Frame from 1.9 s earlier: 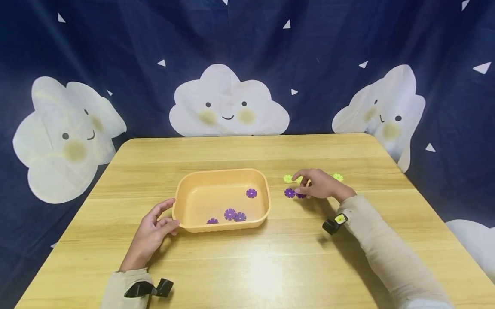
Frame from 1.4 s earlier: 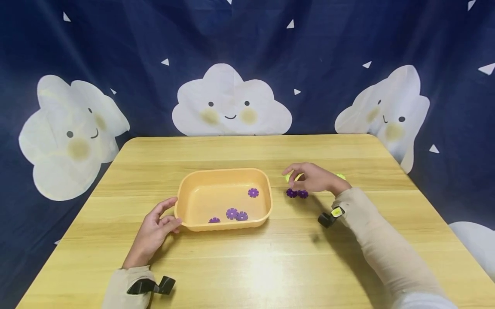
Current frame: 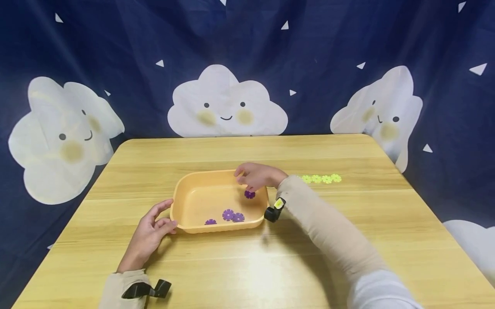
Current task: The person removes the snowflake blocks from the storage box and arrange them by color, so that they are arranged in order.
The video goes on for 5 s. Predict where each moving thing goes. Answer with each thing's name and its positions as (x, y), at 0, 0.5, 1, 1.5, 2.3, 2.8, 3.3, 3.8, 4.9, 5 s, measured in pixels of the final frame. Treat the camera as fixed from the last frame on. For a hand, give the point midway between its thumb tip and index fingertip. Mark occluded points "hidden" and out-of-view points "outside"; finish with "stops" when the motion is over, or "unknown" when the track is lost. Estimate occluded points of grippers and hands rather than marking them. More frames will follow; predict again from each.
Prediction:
purple snowflake block: (250, 194) (233, 198) (228, 197) (227, 198) (227, 202) (225, 196) (227, 192) (234, 185) (264, 177) (267, 177)
right hand: (234, 179) (218, 188) (225, 196) (227, 198) (227, 203) (225, 198) (223, 194) (230, 185) (261, 178) (264, 178)

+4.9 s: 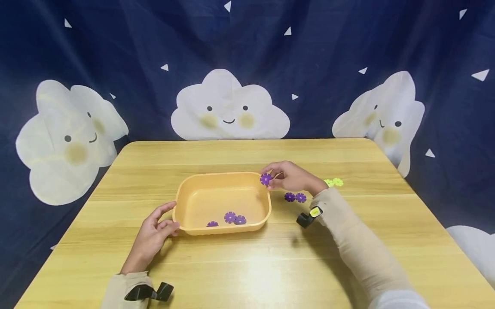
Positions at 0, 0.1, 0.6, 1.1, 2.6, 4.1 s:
purple snowflake block: (266, 179) (269, 179) (287, 185) (301, 188) (311, 196) (311, 197)
right hand: (263, 180) (266, 181) (286, 185) (301, 190) (310, 198) (280, 187)

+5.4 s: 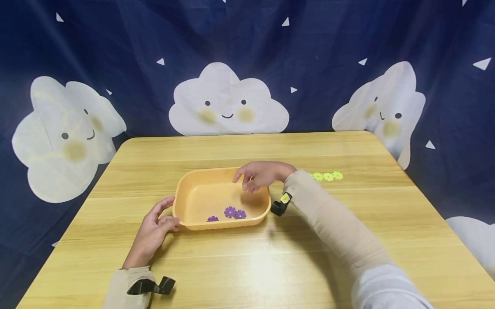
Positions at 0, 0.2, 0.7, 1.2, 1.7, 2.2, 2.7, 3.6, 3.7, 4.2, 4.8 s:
purple snowflake block: (230, 212) (230, 212) (230, 212) (227, 200) (226, 200) (226, 200) (227, 198) (237, 186) (239, 185) (250, 180) (268, 178)
right hand: (238, 186) (233, 189) (226, 206) (225, 197) (227, 198) (224, 201) (228, 199) (234, 189) (236, 187) (246, 182) (266, 179)

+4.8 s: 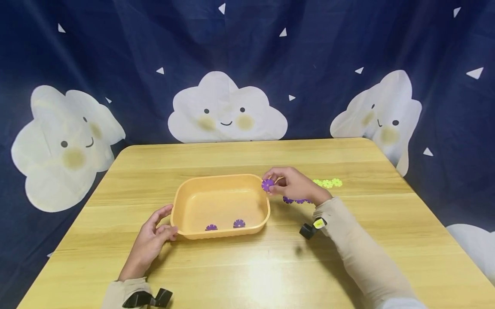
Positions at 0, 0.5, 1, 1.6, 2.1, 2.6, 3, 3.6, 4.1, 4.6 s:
purple snowflake block: (268, 185) (288, 184) (303, 185) (319, 190) (321, 195) stops
right hand: (265, 186) (286, 185) (302, 186) (318, 191) (321, 197) (320, 199) (319, 198) (317, 194) (302, 186) (283, 184)

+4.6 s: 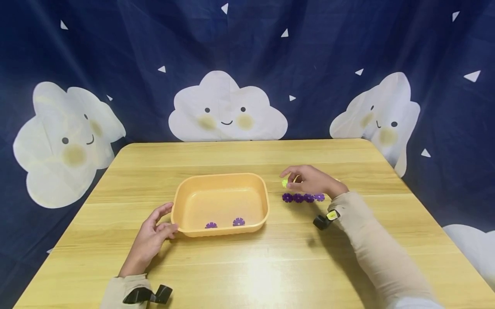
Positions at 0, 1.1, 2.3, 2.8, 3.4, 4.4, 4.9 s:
purple snowflake block: (239, 222) (239, 222) (239, 222) (239, 223) (226, 210) stops
right hand: (283, 184) (256, 184) (230, 206) (222, 215) (217, 202) (224, 210) (225, 209)

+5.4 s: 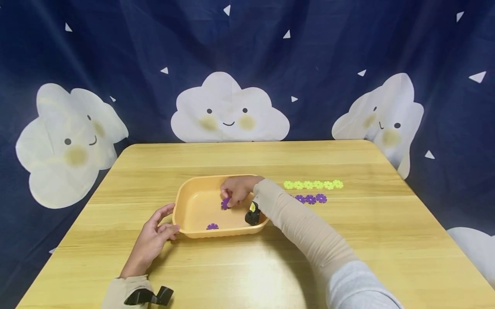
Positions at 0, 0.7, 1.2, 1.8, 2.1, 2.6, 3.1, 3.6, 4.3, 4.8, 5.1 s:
purple snowflake block: (225, 204) (229, 195) (233, 190) (241, 185) (247, 182) (256, 177) (267, 174) (276, 174) (287, 176) (300, 177) (308, 176)
right hand: (227, 204) (226, 197) (230, 192) (239, 187) (244, 184) (255, 180) (265, 176) (274, 177) (286, 179) (299, 179) (308, 179)

